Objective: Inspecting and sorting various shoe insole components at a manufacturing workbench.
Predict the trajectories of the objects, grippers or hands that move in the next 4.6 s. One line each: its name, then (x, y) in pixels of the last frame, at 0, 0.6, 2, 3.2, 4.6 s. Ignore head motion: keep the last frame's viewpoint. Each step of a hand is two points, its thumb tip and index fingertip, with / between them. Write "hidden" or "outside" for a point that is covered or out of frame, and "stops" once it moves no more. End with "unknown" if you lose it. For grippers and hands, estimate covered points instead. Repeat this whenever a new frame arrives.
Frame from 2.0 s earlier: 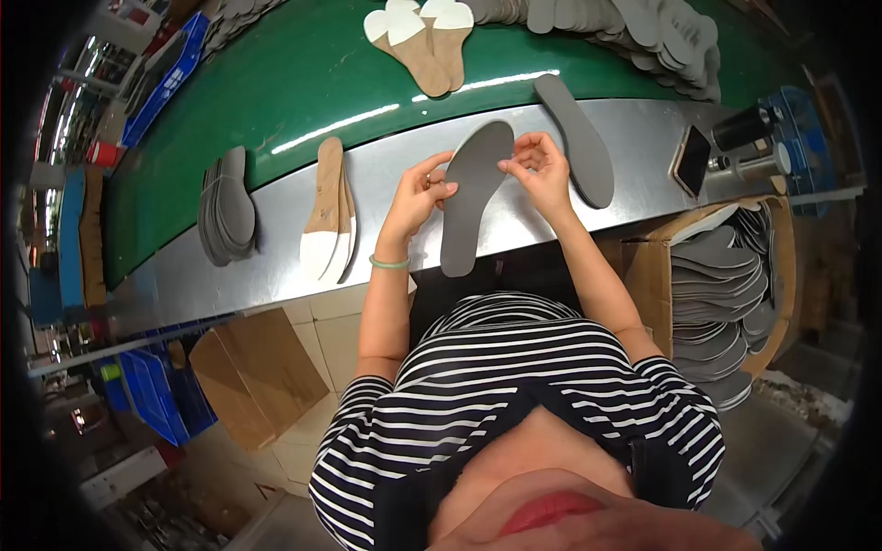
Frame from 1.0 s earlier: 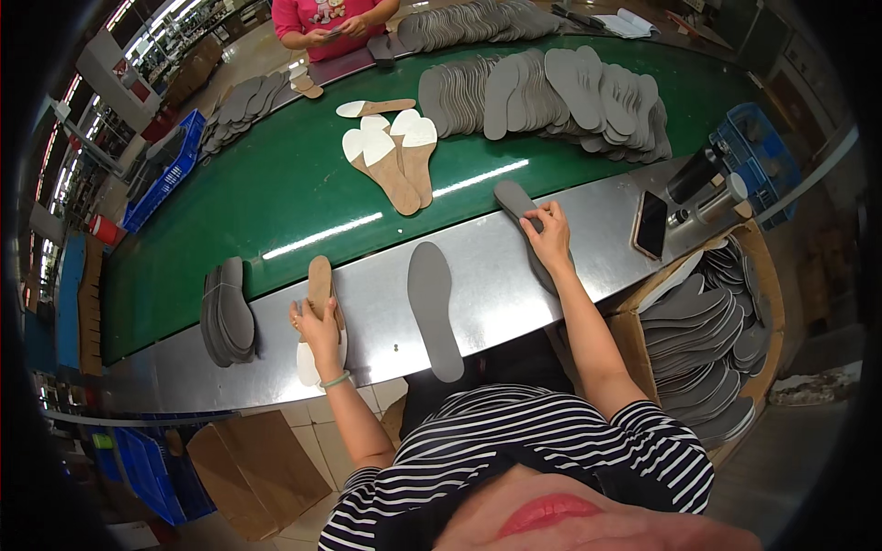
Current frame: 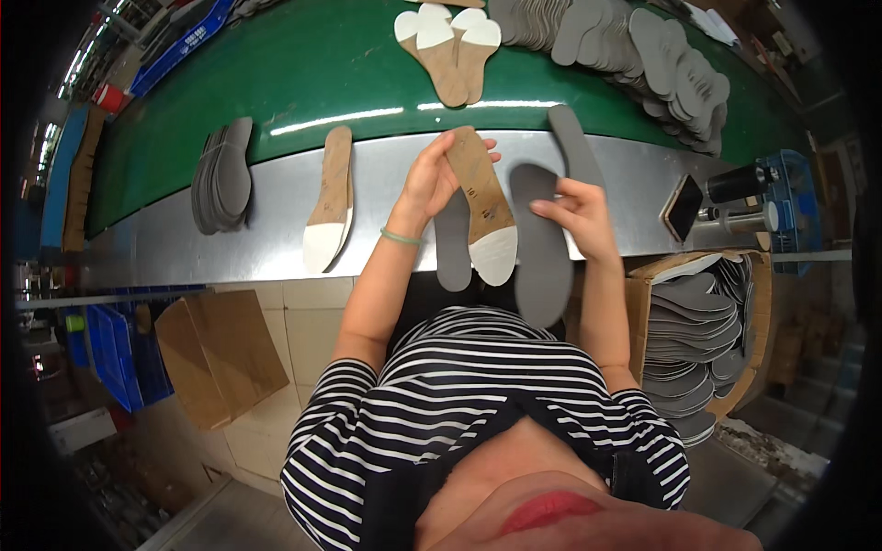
brown insole board with white toe: (485, 204) hidden hidden (481, 167) hidden
gray foam insole: (540, 241) (499, 220) (475, 206) (457, 218) (459, 233)
gray foam insole: (579, 158) (579, 158) (579, 158) (579, 158) (564, 147)
right hand: (539, 205)/(537, 192) (499, 180)/(488, 187) (494, 211)/(502, 201) (501, 248)/(510, 160) (555, 152)/(578, 131)

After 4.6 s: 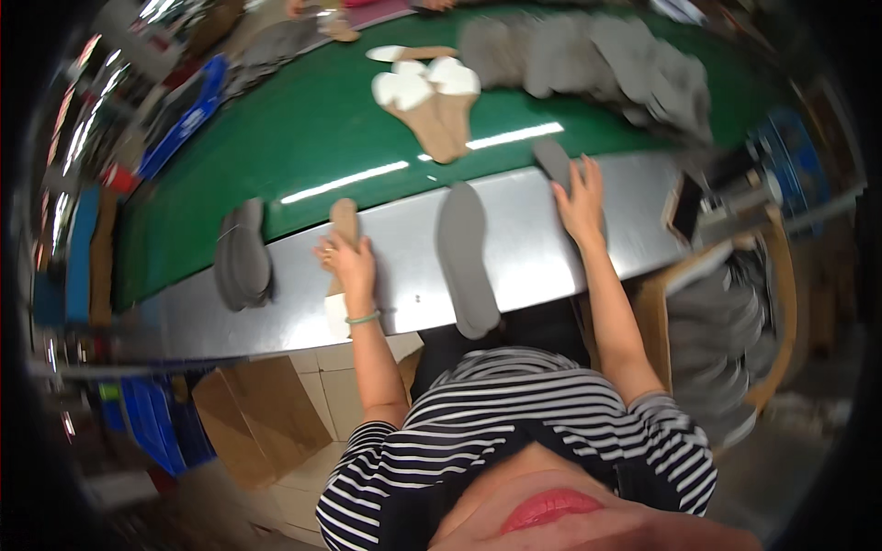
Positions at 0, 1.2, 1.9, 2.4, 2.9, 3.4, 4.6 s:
brown insole board with white toe: (342, 269) (488, 259) (470, 201) (490, 277) (489, 276) hidden hidden
gray foam insole: (562, 179) (618, 206) (513, 263) (517, 257) (517, 256) (501, 251) (474, 261)
left hand: (362, 239)/(330, 229) (465, 217)/(455, 208) (444, 185)/(484, 181) (454, 189)/(505, 190) (474, 197)/(503, 192) (446, 185)/(472, 179) (449, 199)/(434, 194)
right hand: (556, 185)/(573, 160) (639, 188)/(634, 180) (507, 233)/(506, 241) (514, 221)/(507, 226) (513, 219)/(507, 225) (521, 251)/(527, 244) (500, 256)/(504, 262)

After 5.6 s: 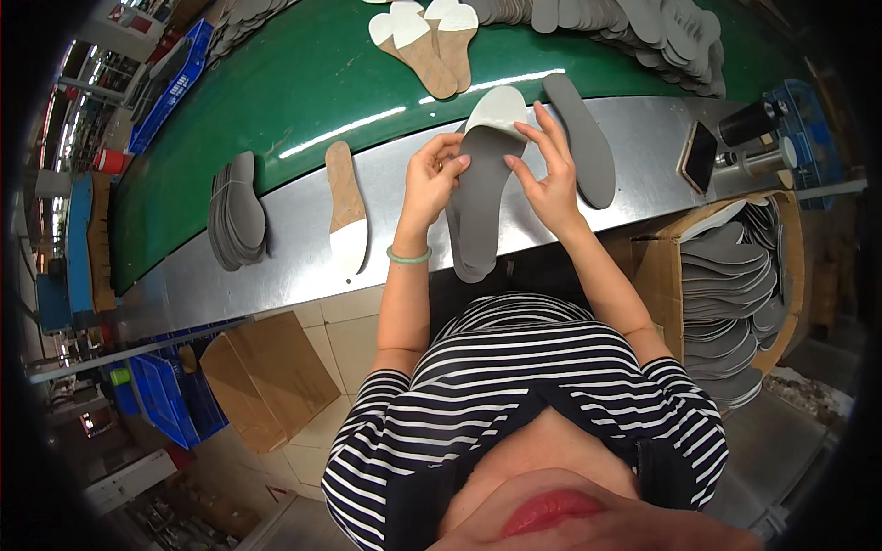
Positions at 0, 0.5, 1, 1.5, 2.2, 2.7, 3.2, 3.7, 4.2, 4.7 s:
gray foam insole: (480, 196) (505, 196) (459, 237) stops
brown insole board with white toe: (346, 209) (346, 209) (346, 209) (343, 203) (456, 196) (492, 176) (483, 210) (482, 216) (484, 213) hidden
gray foam insole: (584, 138) (584, 138) (584, 138) (577, 123) (587, 141) (558, 199) (506, 203) (499, 199) (498, 198) (477, 203)
left hand: (468, 156)/(468, 140) (482, 173)/(480, 163) (426, 158)/(420, 139) (358, 195)/(338, 177) (439, 162)/(427, 146) (465, 130)/(472, 112) (429, 127)/(489, 119) (436, 127)/(495, 123) (462, 133)/(493, 121) (427, 127)/(457, 121)
right hand: (510, 158)/(518, 128) (523, 135)/(527, 117) (569, 120)/(585, 102) (571, 122)/(580, 108) (572, 128)/(578, 126) (550, 159)/(538, 158) (503, 153)/(495, 170) (502, 151)/(493, 166) (498, 151)/(491, 166) (498, 196)/(503, 192)

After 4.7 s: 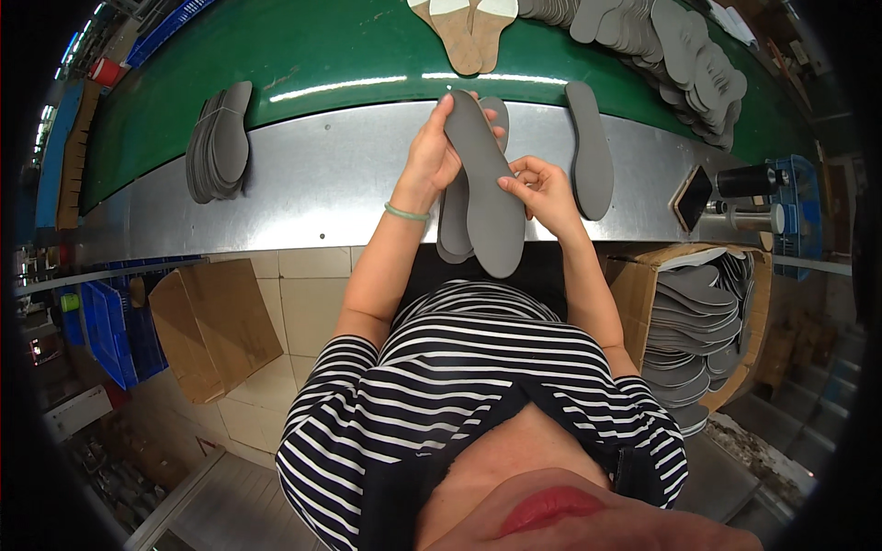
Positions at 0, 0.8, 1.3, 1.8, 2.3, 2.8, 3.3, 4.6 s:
brown insole board with white toe: hidden hidden (504, 161) (520, 107) hidden hidden hidden hidden
gray foam insole: (487, 183) (483, 174) (522, 188) (490, 178) (502, 169) (500, 161) (472, 124) (421, 115)
left hand: (447, 97)/(477, 99) (433, 94)/(462, 92) (487, 132)/(481, 77) (482, 149)/(484, 132) (483, 153)/(485, 133) (484, 141)/(482, 122) (472, 140)/(455, 112) (427, 126)/(387, 109)
right hand: (499, 182)/(504, 180) (500, 172)/(503, 169) (529, 170)/(535, 168) (578, 201)/(556, 123) (530, 141)/(543, 132) (515, 137)/(519, 133) (503, 154)/(498, 150) (494, 153)/(506, 126)

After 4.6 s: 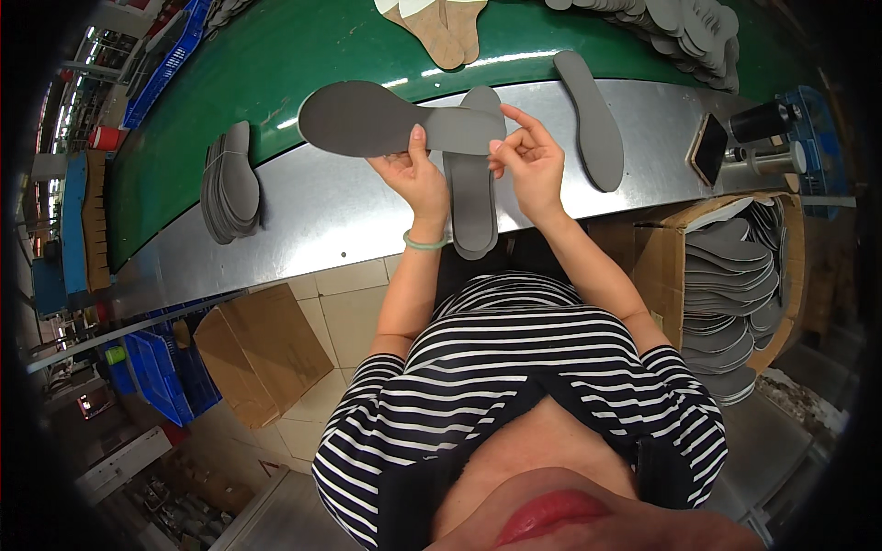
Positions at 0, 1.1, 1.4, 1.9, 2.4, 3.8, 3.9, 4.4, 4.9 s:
gray foam insole: (402, 124) (404, 121) (409, 117) (481, 103) (476, 129) (470, 198) stops
brown insole board with white toe: (431, 29) (431, 29) (431, 29) (431, 29) (431, 29) (361, 32) (353, 80) (498, 140) (496, 175)
gray foam insole: (594, 121) (594, 121) (594, 121) (594, 121) (594, 121) (597, 110) (590, 112) (612, 151) (522, 159)
left hand: (419, 130)/(376, 122) (420, 126)/(386, 112) (420, 122)/(387, 106) (503, 159)/(499, 138) (489, 192)/(482, 157) (331, 47)/(337, 53) (293, 64)/(306, 63) (470, 84)/(490, 78) (456, 74)/(515, 77)
right hand: (492, 143)/(498, 113) (495, 143)/(501, 110) (492, 151)/(495, 130) (500, 125)/(500, 134) (505, 184)/(491, 156) (596, 103)/(597, 93) (591, 106)/(595, 99) (614, 130)/(606, 122) (521, 116)/(511, 124)

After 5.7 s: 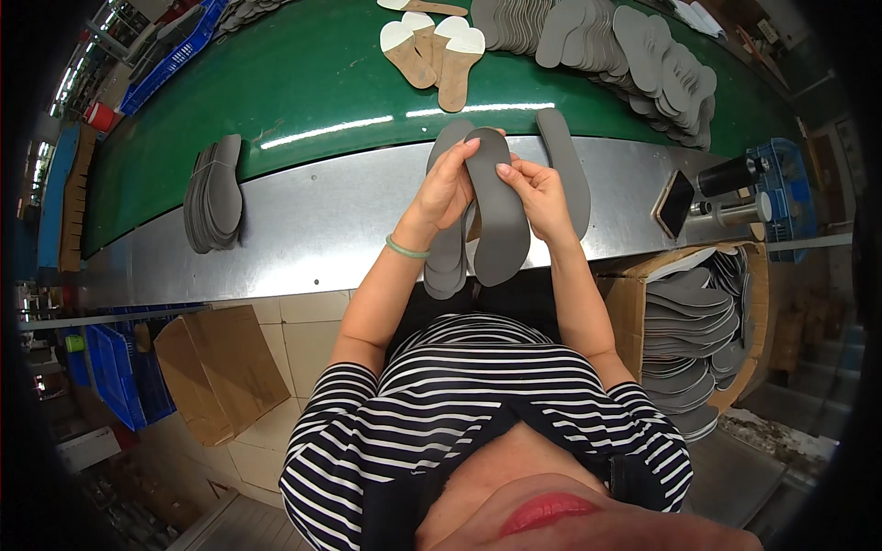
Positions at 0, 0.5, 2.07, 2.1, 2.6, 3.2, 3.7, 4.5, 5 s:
brown insole board with white toe: (473, 220) hidden hidden hidden (518, 106) (523, 115) (519, 148) (510, 130) (504, 118)
gray foam insole: (499, 207) (473, 209) (518, 218) (514, 218) (493, 183) (491, 190) (485, 211) (484, 213) (472, 194)
left hand: (471, 137)/(501, 136) (436, 127)/(467, 128) (476, 195)/(488, 162) (475, 196)/(488, 165) (479, 174)/(476, 146) (475, 174)/(479, 151) (488, 191)/(494, 160) (490, 191)/(499, 167) (475, 168)/(471, 158)
right hand: (503, 166)/(493, 174) (489, 213)/(495, 202) (494, 189)/(499, 184) (489, 189)/(494, 182) (513, 166)/(523, 160) (517, 167)/(529, 158) (514, 178)/(525, 168) (511, 162)/(520, 159) (495, 181)/(534, 142)

